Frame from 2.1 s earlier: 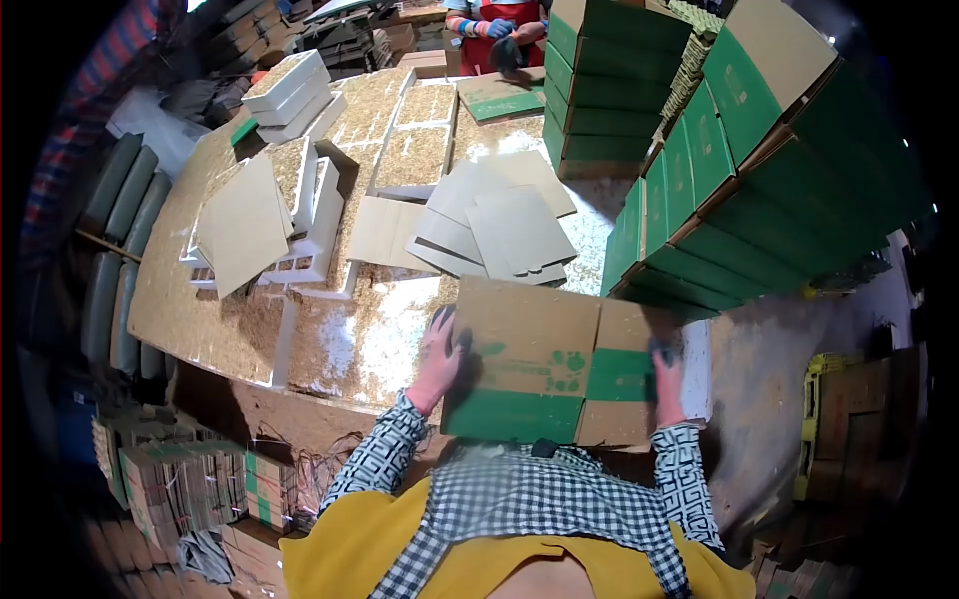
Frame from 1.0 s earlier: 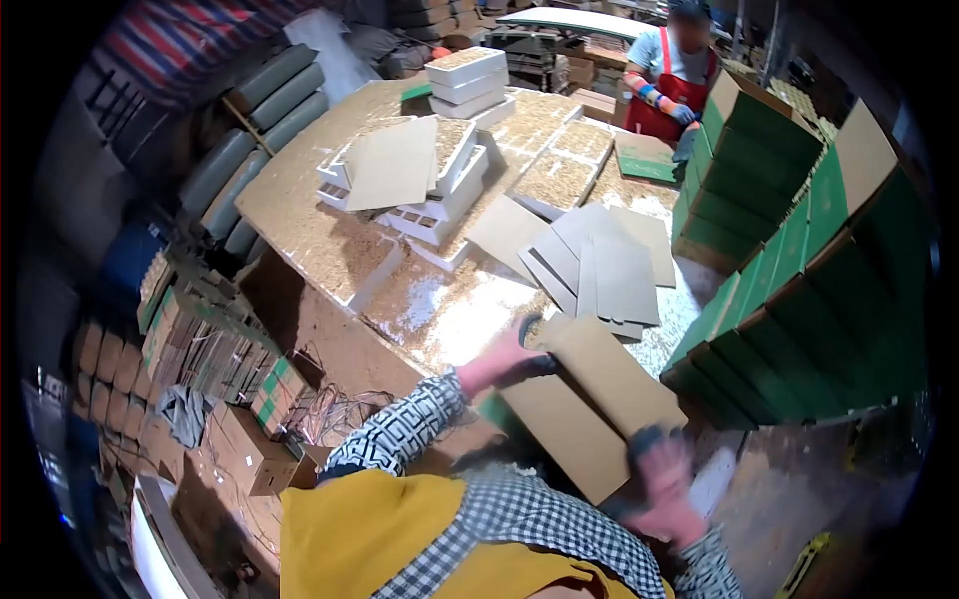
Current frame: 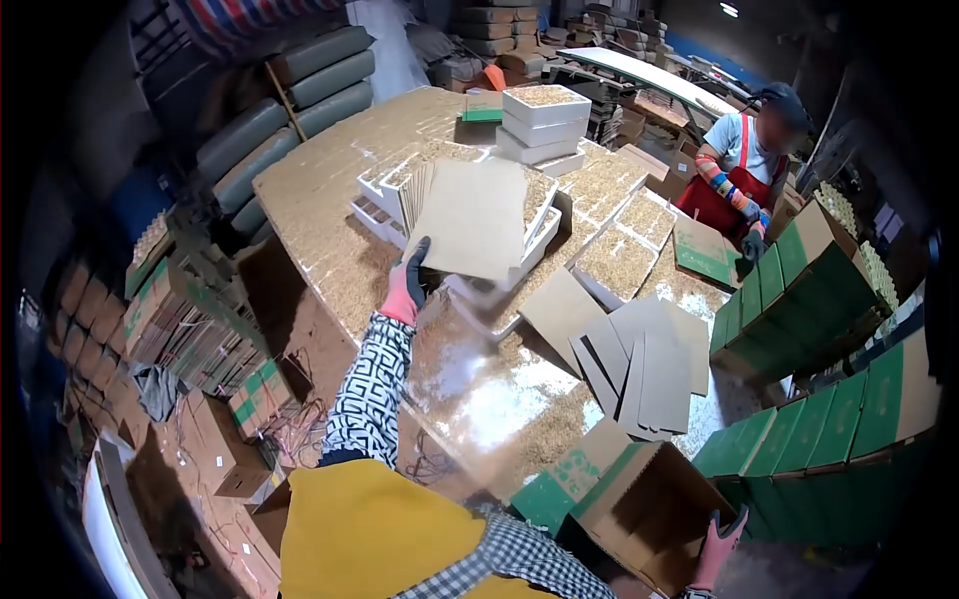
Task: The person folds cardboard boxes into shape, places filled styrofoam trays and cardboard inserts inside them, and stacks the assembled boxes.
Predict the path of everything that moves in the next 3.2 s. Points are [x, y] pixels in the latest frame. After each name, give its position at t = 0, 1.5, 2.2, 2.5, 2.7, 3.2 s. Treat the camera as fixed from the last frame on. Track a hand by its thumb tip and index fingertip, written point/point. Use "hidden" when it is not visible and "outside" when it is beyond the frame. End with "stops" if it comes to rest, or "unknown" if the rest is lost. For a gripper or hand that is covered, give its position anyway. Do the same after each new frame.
bunch of cardboard sheets: [468, 217] [455, 159] stops
filled white styrofoam tray: [536, 202] [580, 307] [709, 538] [656, 511] [654, 507] [644, 512]
left hand: [428, 244]/[435, 244] [526, 327]/[543, 326] [655, 461]/[663, 446] [624, 394]/[617, 403] [632, 395]/[619, 395] [538, 319]/[535, 314]
right hand: [717, 518]/[746, 506] [704, 533]/[723, 515] [733, 592]/[752, 569] [691, 555]/[710, 532] [690, 551]/[714, 540] [680, 577]/[698, 577]

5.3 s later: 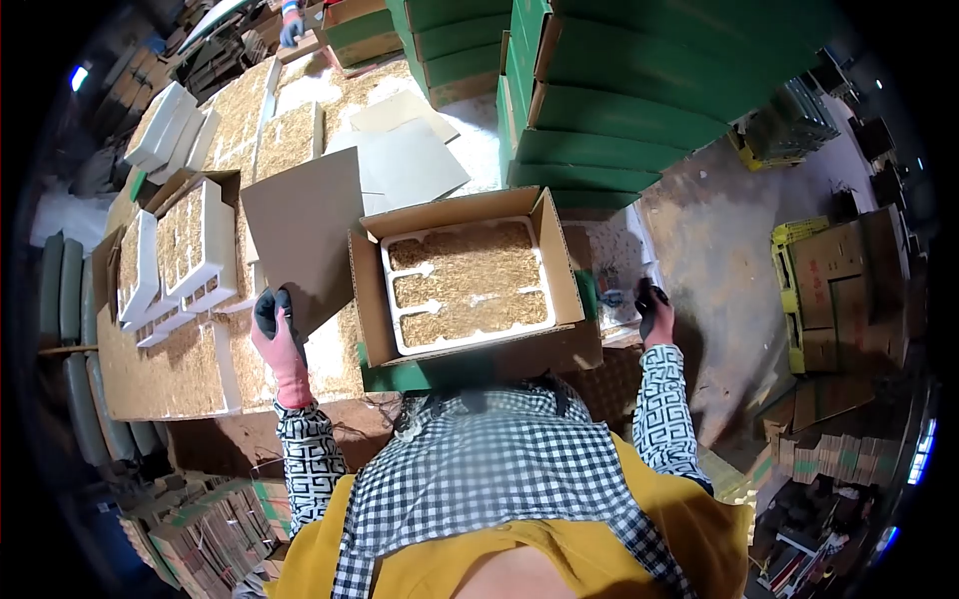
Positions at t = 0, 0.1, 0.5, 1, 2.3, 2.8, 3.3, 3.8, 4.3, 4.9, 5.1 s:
tall stack of green boxes: [629, 90] [629, 90] [629, 90] [629, 90] [629, 90] [629, 90] [629, 90] outside [632, 24] [600, 28] [594, 27]
cardboard insert sheet: [304, 240] [295, 243] [293, 236] [364, 198] hidden hidden hidden hidden hidden hidden hidden
small colorful card: [644, 288] [642, 270] [630, 269] [521, 261] hidden hidden hidden hidden hidden hidden hidden
left hand: [278, 304]/[274, 291] [273, 306]/[270, 294] [269, 308]/[262, 295] [336, 312]/[330, 295] [418, 306]/[413, 292] unknown
right hand: [650, 286]/[644, 282] [644, 281]/[647, 269] [632, 269]/[636, 271] [559, 269]/[556, 233] [547, 297]/[555, 271] unknown

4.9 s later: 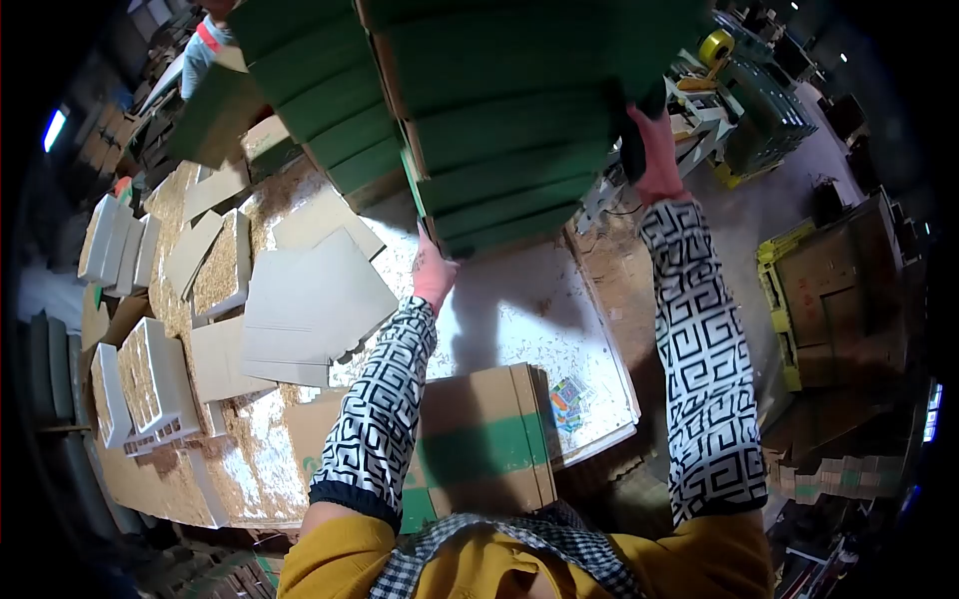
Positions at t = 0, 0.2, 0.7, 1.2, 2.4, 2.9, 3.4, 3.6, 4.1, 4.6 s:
green and brown cardboard box: [447, 446] [447, 446] [447, 446] [372, 484] [390, 474] [394, 462] [398, 465] [383, 482] [365, 476] [365, 476]
tall stack of green boxes: [517, 120] [512, 115] [409, 25] stops
filled white styrofoam tray: [154, 374] [154, 374] [154, 374] [154, 374] [154, 374] [154, 374] [152, 388] [175, 378] [336, 519] [347, 469]
left hand: [459, 260]/[425, 220] [465, 237]/[426, 200] [319, 381]/[283, 366] [257, 506]/[252, 491] [303, 533]/[296, 497] [248, 478]/[251, 446] [163, 419]/[167, 415] [179, 457]/[181, 444] [260, 499]/[247, 466] [210, 384]/[217, 387]
right hand: [625, 96]/[633, 73] [615, 76]/[624, 59] [570, 317]/[570, 299] [443, 436]/[471, 397] [506, 527]/[454, 514] [398, 439]/[390, 380] [383, 444]/[380, 391] [362, 446]/[344, 407] [467, 567]/[465, 506] [406, 477]/[427, 438]

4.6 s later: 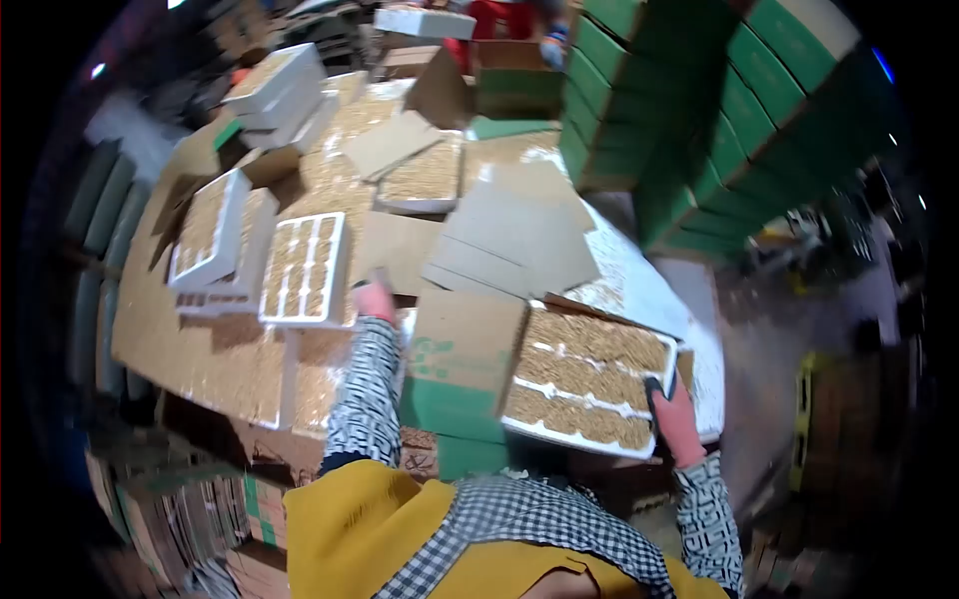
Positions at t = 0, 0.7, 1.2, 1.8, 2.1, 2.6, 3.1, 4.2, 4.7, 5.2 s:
green and brown cardboard box: [592, 397] [592, 397] [592, 397] [592, 397] [592, 397] [592, 393] [700, 300] [701, 290] stops
green and brown cardboard box: [457, 367] [457, 367] [457, 367] [457, 367] [457, 367] [457, 367] [457, 367] [588, 418] [658, 479] [631, 399]
filled white styrofoam tray: [589, 377] [616, 384] [616, 384] [616, 384] [616, 384] hidden hidden hidden hidden hidden
cardboard insert sheet: [397, 252] [405, 242] [401, 218] [492, 220] [570, 370] [603, 372] hidden hidden hidden hidden
small colorful card: hidden [699, 387] [726, 371] [639, 414] hidden hidden hidden hidden hidden hidden
left hand: [384, 268]/[381, 276] [398, 255]/[401, 262] [373, 233]/[354, 238] [463, 279]/[455, 246] [619, 440]/[621, 417] [555, 422]/[571, 371] [641, 339]/[632, 314] [440, 324]/[453, 306] [606, 489]/[602, 459] [520, 445]/[514, 420]
right hand: [650, 388]/[665, 363] [692, 392]/[722, 371] [738, 384]/[739, 377] [718, 374]/[732, 331] [644, 399]/[649, 360] [630, 404]/[637, 370] [742, 319]/[732, 310] [722, 342]/[726, 338] [709, 355]/[728, 314] [769, 370]/[780, 345]

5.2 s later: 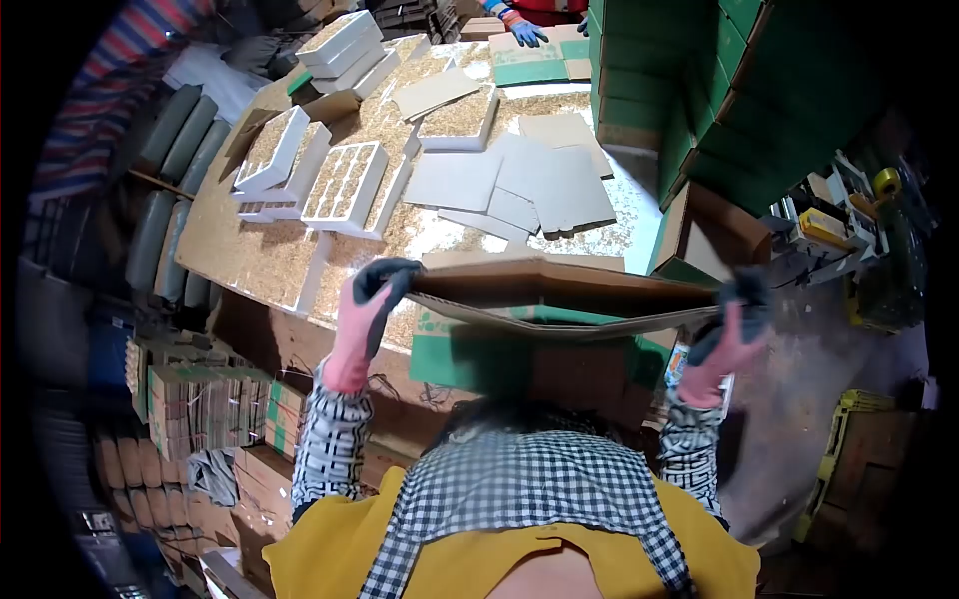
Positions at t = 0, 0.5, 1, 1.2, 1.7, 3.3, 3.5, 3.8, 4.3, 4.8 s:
green and brown cardboard box: [562, 299] [549, 294] [538, 317] [544, 307] [549, 305] [510, 325] stops
filled white styrofoam tray: [345, 184] [345, 184] [345, 184] [345, 184] [345, 184] [542, 338] [518, 315] [535, 326] [526, 326] [527, 325]
left hand: [409, 282]/[414, 265] [479, 381]/[506, 328] [481, 302]/[461, 258] [441, 280]/[462, 285] [457, 260]/[459, 243] [433, 275]/[429, 248] [411, 251]/[404, 224] [410, 245]/[405, 230] [421, 281]/[431, 252] [475, 352]/[482, 342]
right hand: [733, 300]/[752, 274] [571, 249]/[610, 198] [589, 401]/[576, 342] [586, 394]/[570, 355] [620, 275]/[627, 242] [591, 362]/[621, 328] [553, 322]/[567, 304] [582, 329]/[610, 302] [553, 318]/[570, 291] [536, 341]/[552, 313]

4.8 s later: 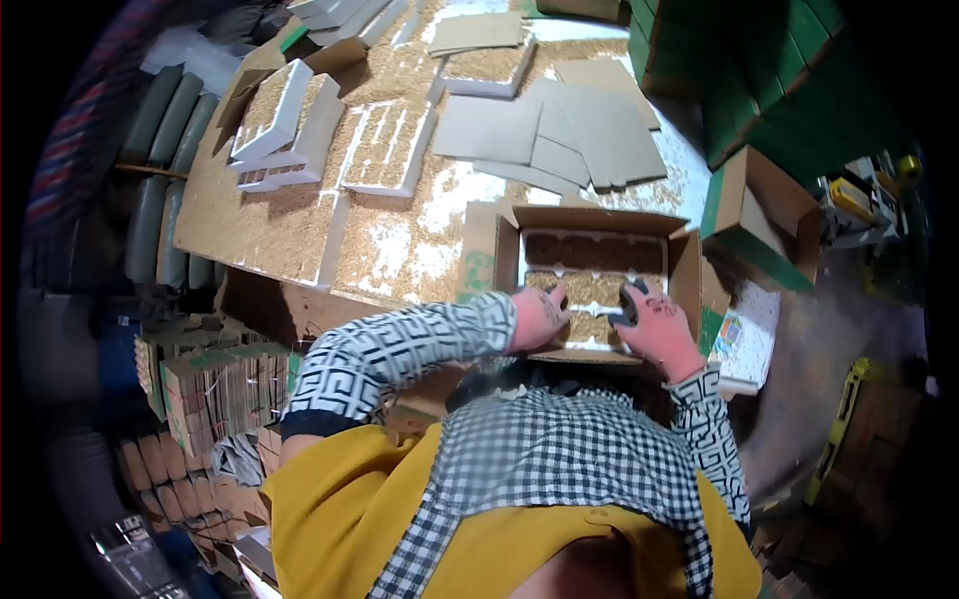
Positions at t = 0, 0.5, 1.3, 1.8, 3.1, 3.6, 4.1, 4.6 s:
green and brown cardboard box: [595, 285] [595, 285] [595, 285] [595, 285] [714, 302] [814, 248] [788, 239] [788, 239]
green and brown cardboard box: [479, 262] [479, 262] [479, 262] [479, 262] [479, 262] [479, 262] [479, 262] [679, 349]
cardboard insert sheet: [487, 129] [488, 128] [460, 131] [614, 239] [689, 315] [797, 255] hidden hidden
left hand: [546, 327]/[552, 314] [463, 163]/[465, 125] [430, 193]/[427, 177] [557, 310]/[576, 293] [649, 264]/[649, 232] [742, 264]/[745, 229] [576, 169]/[543, 139] [534, 176]/[545, 171]
right hand: [618, 316]/[632, 284] [773, 327]/[774, 318] [749, 349]/[750, 355] [689, 311]/[695, 280] [779, 340]/[762, 319] [843, 276]/[845, 267] [766, 305]/[776, 298] [786, 285]/[799, 297]

